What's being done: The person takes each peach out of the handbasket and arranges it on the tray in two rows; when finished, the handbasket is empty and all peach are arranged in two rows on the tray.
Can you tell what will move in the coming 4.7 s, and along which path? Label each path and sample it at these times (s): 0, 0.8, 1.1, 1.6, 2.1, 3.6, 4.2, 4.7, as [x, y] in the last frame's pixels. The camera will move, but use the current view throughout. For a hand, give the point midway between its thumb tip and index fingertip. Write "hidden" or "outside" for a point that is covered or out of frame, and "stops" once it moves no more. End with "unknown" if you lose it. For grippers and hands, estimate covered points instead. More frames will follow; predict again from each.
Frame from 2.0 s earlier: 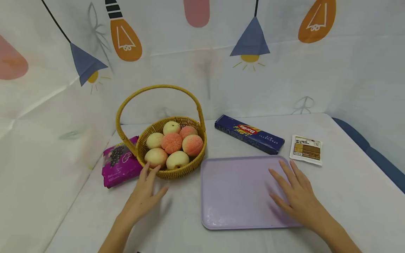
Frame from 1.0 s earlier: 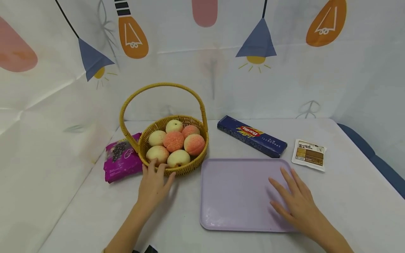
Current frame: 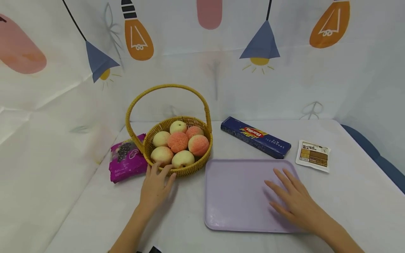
right hand: [269, 194] [229, 170] [217, 163] [205, 153] [196, 149] [189, 151] [189, 150] [189, 147]

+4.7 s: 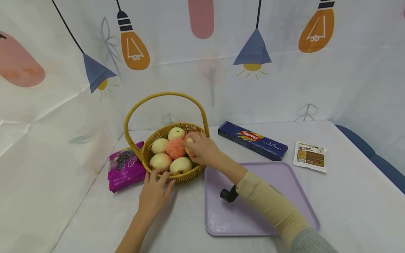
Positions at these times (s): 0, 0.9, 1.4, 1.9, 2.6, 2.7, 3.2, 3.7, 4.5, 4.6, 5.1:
pink and cream peach: [192, 146] [198, 143] [212, 138] [224, 138] [240, 144] [242, 145] [253, 153] [261, 162] [267, 168] [266, 168] [264, 167]
right hand: [188, 152] [192, 147] [205, 141] [217, 141] [234, 146] [236, 148] [246, 155] [256, 164] [262, 169] [262, 168] [259, 167]

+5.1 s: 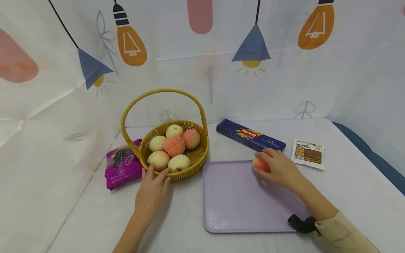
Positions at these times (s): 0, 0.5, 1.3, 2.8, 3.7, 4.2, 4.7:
pink and cream peach: [262, 164] [263, 165] [268, 171] [271, 173] stops
right hand: [258, 165] [260, 163] [260, 162] [219, 161] [180, 167] [174, 165] [170, 168]

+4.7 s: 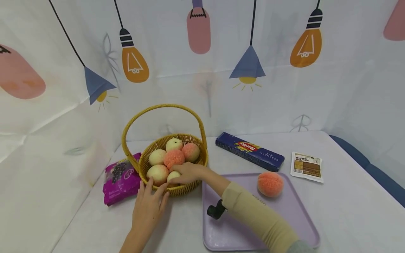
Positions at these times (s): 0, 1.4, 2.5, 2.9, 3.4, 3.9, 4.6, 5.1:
pink and cream peach: [175, 178] [176, 176] [184, 165] [188, 165] [198, 165] [210, 167] [227, 172] [232, 176]
right hand: [169, 180] [169, 176] [179, 167] [183, 167] [194, 167] [205, 170] [223, 174] [228, 178]

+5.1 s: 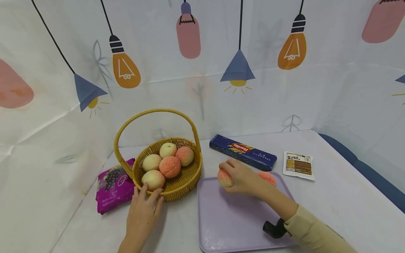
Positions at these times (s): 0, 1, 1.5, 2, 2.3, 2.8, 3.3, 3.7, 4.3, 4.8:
pink and cream peach: [227, 177] [233, 179] [234, 182] [232, 185] [231, 185] stops
right hand: [223, 180] [227, 183] [227, 183] [225, 183] [225, 183] [222, 183] [217, 182] [213, 182] [201, 179] [196, 178]

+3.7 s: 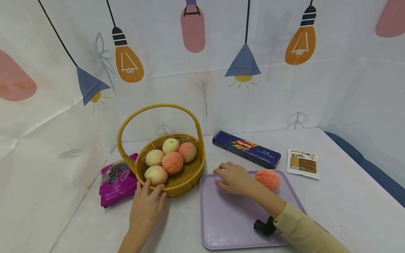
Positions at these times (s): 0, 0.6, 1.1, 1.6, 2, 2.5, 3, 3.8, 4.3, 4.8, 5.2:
right hand: [216, 180] [204, 176] [199, 176] [190, 173] [184, 172] [179, 170] [173, 166] [170, 160] [167, 163] [165, 160] [166, 159]

